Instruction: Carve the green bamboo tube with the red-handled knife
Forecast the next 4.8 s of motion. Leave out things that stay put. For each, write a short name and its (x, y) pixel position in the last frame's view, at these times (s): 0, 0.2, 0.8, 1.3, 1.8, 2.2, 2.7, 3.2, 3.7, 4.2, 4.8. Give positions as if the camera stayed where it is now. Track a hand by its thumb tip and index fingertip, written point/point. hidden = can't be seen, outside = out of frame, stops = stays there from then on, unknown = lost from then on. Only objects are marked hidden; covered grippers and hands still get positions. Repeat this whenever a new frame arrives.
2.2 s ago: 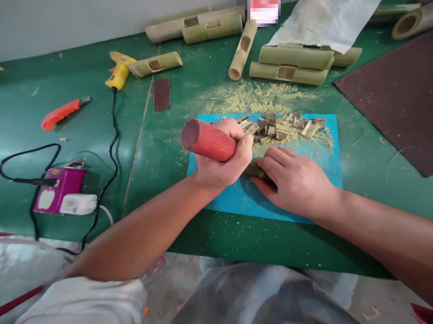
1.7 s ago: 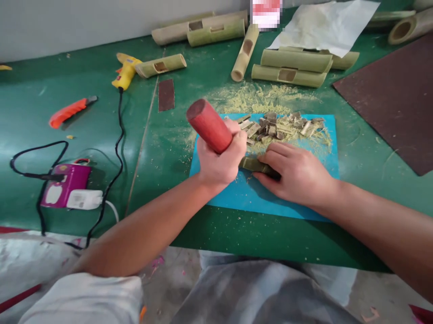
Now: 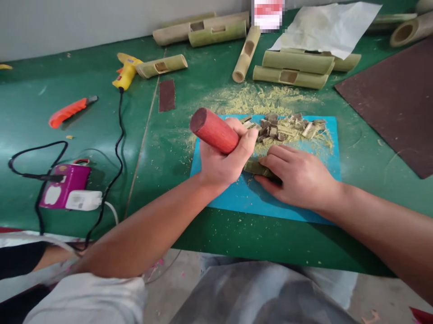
red-handled carving knife: (219, 134) (224, 135) (218, 135) (219, 140) (216, 138) (218, 138) (222, 130) (221, 130) (221, 122) (217, 129) (215, 145)
left hand: (230, 129)/(217, 150) (231, 132)/(217, 154) (230, 128)/(215, 152) (224, 135)/(215, 154) (223, 133)/(215, 151) (222, 134)/(215, 150) (223, 132)/(209, 156) (232, 127)/(217, 150) (228, 121)/(216, 148) (230, 125)/(218, 146) (227, 138)/(211, 155)

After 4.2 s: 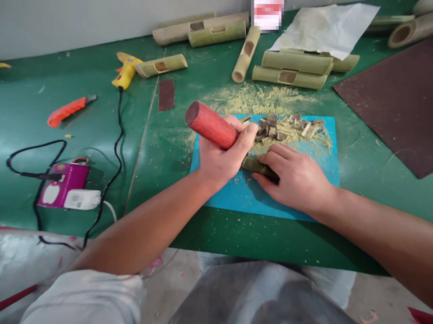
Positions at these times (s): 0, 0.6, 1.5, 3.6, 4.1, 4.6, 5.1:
red-handled carving knife: (216, 129) (214, 145) (228, 138) (187, 162) (199, 165) (213, 180) (219, 163)
dark green bamboo tube: (252, 165) (253, 165) (257, 168) (254, 160) (258, 166) (265, 166) (266, 164)
left hand: (229, 125)/(217, 145) (226, 137)/(211, 154) (221, 140)/(205, 159) (215, 142)/(207, 156) (235, 182)/(221, 171) (225, 188)/(229, 188) (227, 180)/(231, 177)
right hand: (225, 173)/(229, 173) (225, 173)/(228, 173) (223, 173)/(227, 174) (236, 165)/(233, 159) (232, 172)/(231, 161) (233, 172)/(234, 164) (234, 168)/(238, 162)

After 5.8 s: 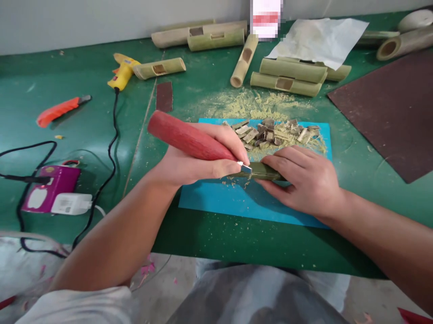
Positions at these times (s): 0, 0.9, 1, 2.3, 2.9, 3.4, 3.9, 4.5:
red-handled carving knife: (200, 145) (198, 171) (199, 171) (206, 138) (215, 225) (203, 150) (171, 173) (224, 167)
left hand: (218, 173)/(213, 166) (225, 189)/(225, 180) (225, 190)/(225, 181) (224, 166)/(219, 164) (232, 214)/(231, 197) (224, 162)/(216, 170) (219, 170)/(212, 155) (233, 175)/(228, 172)
right hand: (227, 176)/(231, 166) (230, 175)/(232, 166) (230, 175)/(232, 166) (230, 175)/(232, 167) (233, 171)/(232, 163) (232, 172)/(233, 164) (232, 174)/(229, 168) (238, 179)/(234, 174)

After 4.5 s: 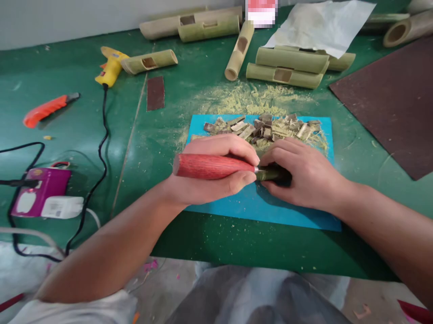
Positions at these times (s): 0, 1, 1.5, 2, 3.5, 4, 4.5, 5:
red-handled carving knife: (219, 167) (217, 159) (213, 153) (215, 144) (217, 163) (216, 141) (224, 136) (216, 193)
dark green bamboo tube: (261, 174) (260, 173) (257, 179) (245, 181) (265, 169) (252, 176) (249, 176) (264, 169)
left hand: (228, 175)/(224, 172) (229, 178)/(227, 171) (229, 175)/(223, 173) (225, 163)/(218, 170) (231, 178)/(227, 171) (222, 163)/(215, 163) (226, 159)/(214, 164) (231, 197)/(229, 188)
right hand: (235, 179)/(231, 172) (230, 180)/(228, 170) (230, 182)/(231, 179) (231, 182)/(228, 183) (241, 170)/(242, 171) (236, 172)/(234, 173) (234, 174)/(233, 172) (233, 175)/(236, 173)

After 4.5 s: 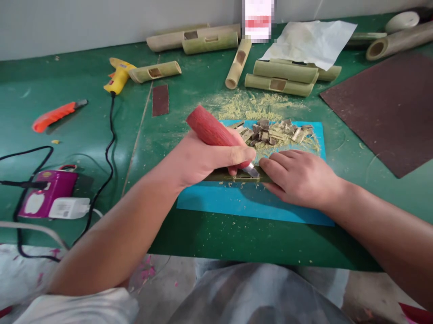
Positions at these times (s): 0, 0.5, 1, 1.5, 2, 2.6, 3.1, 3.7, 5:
red-handled carving knife: (222, 140) (216, 190) (218, 207) (212, 154) (214, 167) (222, 170) (216, 184) (211, 180) (213, 173)
dark green bamboo tube: (246, 176) (260, 169) (260, 170) (254, 178) (259, 175) (262, 179) (259, 176) stops
left hand: (225, 159)/(214, 164) (229, 193)/(228, 185) (227, 196)/(231, 190) (227, 165)/(215, 169) (235, 180)/(223, 174) (235, 190)/(233, 179) (219, 194)/(229, 184) (218, 189)/(224, 177) (223, 181)/(226, 173)

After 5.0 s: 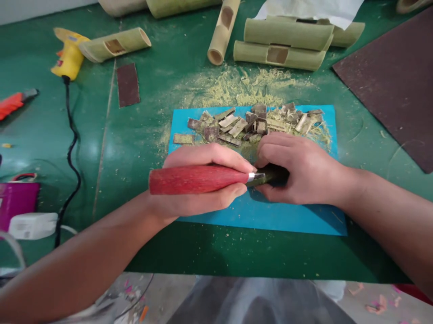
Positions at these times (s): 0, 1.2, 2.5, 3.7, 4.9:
red-handled carving knife: (204, 179) (182, 183) (199, 237) (215, 238) (220, 240)
dark green bamboo tube: (260, 178) (247, 181) (256, 178) (252, 165) (249, 166)
left hand: (217, 188)/(222, 180) (201, 187)/(201, 173) (216, 224)/(218, 213) (218, 208)/(230, 209) (214, 206)/(225, 200)
right hand: (232, 182)/(237, 180) (229, 194)/(222, 183) (231, 187)/(229, 181) (230, 177)/(236, 174) (227, 183)/(238, 185)

